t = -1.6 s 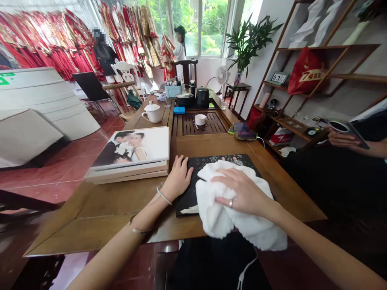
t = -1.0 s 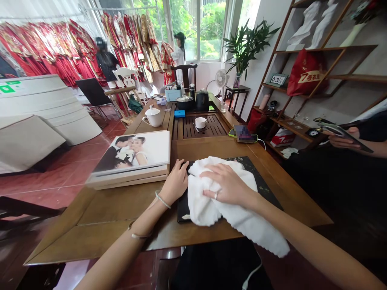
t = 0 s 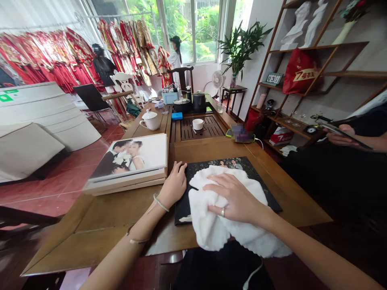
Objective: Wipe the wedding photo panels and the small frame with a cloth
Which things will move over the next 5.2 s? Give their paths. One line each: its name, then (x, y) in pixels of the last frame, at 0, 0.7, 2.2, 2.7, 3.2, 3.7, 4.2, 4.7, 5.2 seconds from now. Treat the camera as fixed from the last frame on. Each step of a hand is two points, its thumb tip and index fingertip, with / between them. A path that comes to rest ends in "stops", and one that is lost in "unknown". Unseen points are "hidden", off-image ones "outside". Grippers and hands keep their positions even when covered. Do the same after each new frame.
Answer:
white cleaning cloth: (233, 211) (249, 189) (262, 199) (237, 198) (260, 199) (240, 195) (262, 203) (253, 186) (267, 209)
right hand: (209, 207)/(203, 192) (220, 168)/(219, 160) (233, 180)/(230, 170) (211, 190)/(206, 178) (231, 179)/(229, 170) (213, 185)/(209, 173) (236, 188)/(232, 176) (226, 163)/(225, 156) (245, 198)/(241, 183)

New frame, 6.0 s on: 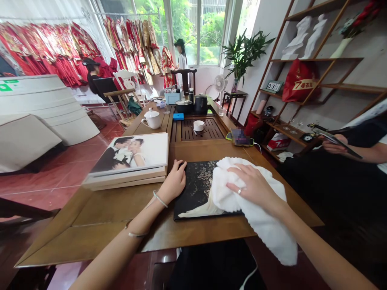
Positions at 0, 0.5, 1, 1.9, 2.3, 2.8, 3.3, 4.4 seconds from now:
white cleaning cloth: (255, 201) (249, 201) (236, 209) (219, 187) (211, 203) (215, 192) (251, 205) (254, 197)
left hand: (183, 172)/(187, 163) (183, 172)/(187, 163) (184, 172)/(188, 163) (179, 163)/(183, 158) (176, 159)/(182, 156) (182, 162)/(186, 159) (188, 172)/(190, 166) (187, 172)/(189, 166)
right hand: (228, 183)/(227, 172) (220, 177)/(219, 168) (211, 204)/(207, 189) (192, 176)/(188, 159) (189, 208)/(179, 191) (189, 188)/(184, 178) (227, 189)/(223, 176) (227, 174)/(225, 164)

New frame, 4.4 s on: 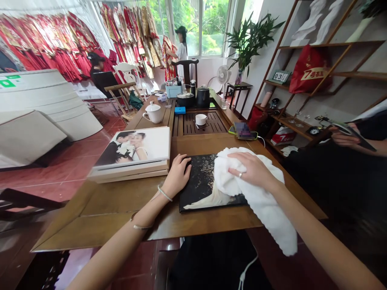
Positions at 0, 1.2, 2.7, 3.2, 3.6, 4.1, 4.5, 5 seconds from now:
white cleaning cloth: (256, 190) (262, 190) (227, 183) (239, 206) (235, 184) (231, 206) (253, 193) (230, 195)
right hand: (229, 168)/(227, 158) (236, 165)/(235, 155) (199, 168)/(195, 157) (214, 202)/(206, 185) (207, 164)/(205, 155) (208, 201)/(202, 185) (228, 168)/(227, 160) (203, 181)/(200, 169)

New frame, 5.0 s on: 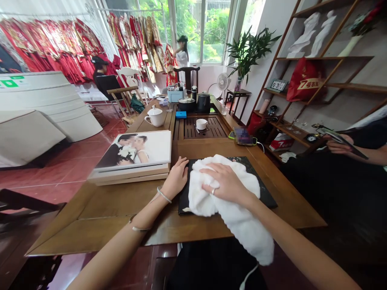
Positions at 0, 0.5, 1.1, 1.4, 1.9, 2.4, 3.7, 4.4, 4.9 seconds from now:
white cleaning cloth: (230, 200) (254, 200) (263, 199) (260, 204) (223, 205) (221, 187) (254, 190) (261, 201) (242, 191)
right hand: (203, 185)/(200, 173) (232, 181)/(229, 170) (237, 175)/(235, 165) (236, 195)/(232, 182) (198, 197)/(194, 182) (191, 170)/(187, 159) (230, 162)/(229, 154) (237, 185)/(235, 173) (215, 167)/(213, 158)

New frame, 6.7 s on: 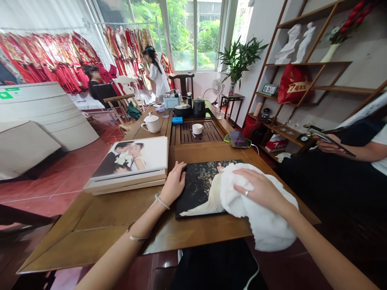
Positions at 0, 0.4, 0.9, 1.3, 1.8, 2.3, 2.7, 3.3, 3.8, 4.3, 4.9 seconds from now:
white cleaning cloth: (259, 203) (241, 193) (230, 208) (216, 190) (211, 219) (247, 200) (224, 199) (243, 203) (229, 205) (257, 201) (262, 214)
left hand: (184, 172)/(188, 165) (184, 172)/(188, 166) (182, 170)/(186, 163) (180, 163)/(184, 160) (179, 161)/(183, 158) (186, 169)/(187, 163) (184, 168)/(186, 162) (184, 174)/(185, 161) (184, 175)/(188, 166) (184, 173)/(188, 166) (185, 174)/(192, 167)
right hand: (234, 184)/(232, 173) (215, 167)/(214, 159) (206, 205)/(200, 190) (186, 177)/(181, 166) (186, 227)/(179, 208) (218, 188)/(213, 175) (192, 185)/(189, 174) (213, 188)/(209, 177) (199, 195)/(195, 182) (229, 177)/(227, 168) (241, 207)/(236, 193)

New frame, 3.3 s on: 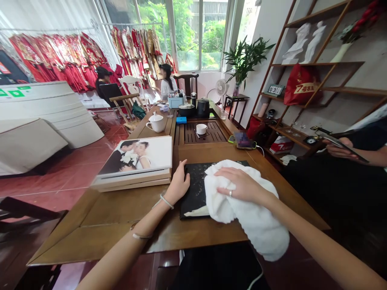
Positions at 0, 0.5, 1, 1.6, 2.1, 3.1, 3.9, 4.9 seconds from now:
white cleaning cloth: (248, 205) (234, 207) (262, 203) (268, 217) (322, 226) (347, 238) hidden hidden
small dark wedding photo frame with white back and stand: (224, 188) (224, 188) (224, 188) (224, 188) (227, 189) (237, 165) (225, 161) (227, 188)
left hand: (188, 174)/(189, 160) (188, 174)/(192, 166) (188, 173)/(192, 166) (189, 174)/(196, 167) (254, 211)/(255, 193) (246, 158)/(252, 155) (187, 157)/(181, 152) (202, 209)/(183, 191)
right hand: (217, 189)/(213, 177) (203, 195)/(199, 182) (234, 178)/(231, 169) (246, 209)/(241, 194) (328, 210)/(336, 199) (377, 226)/(373, 217) unknown

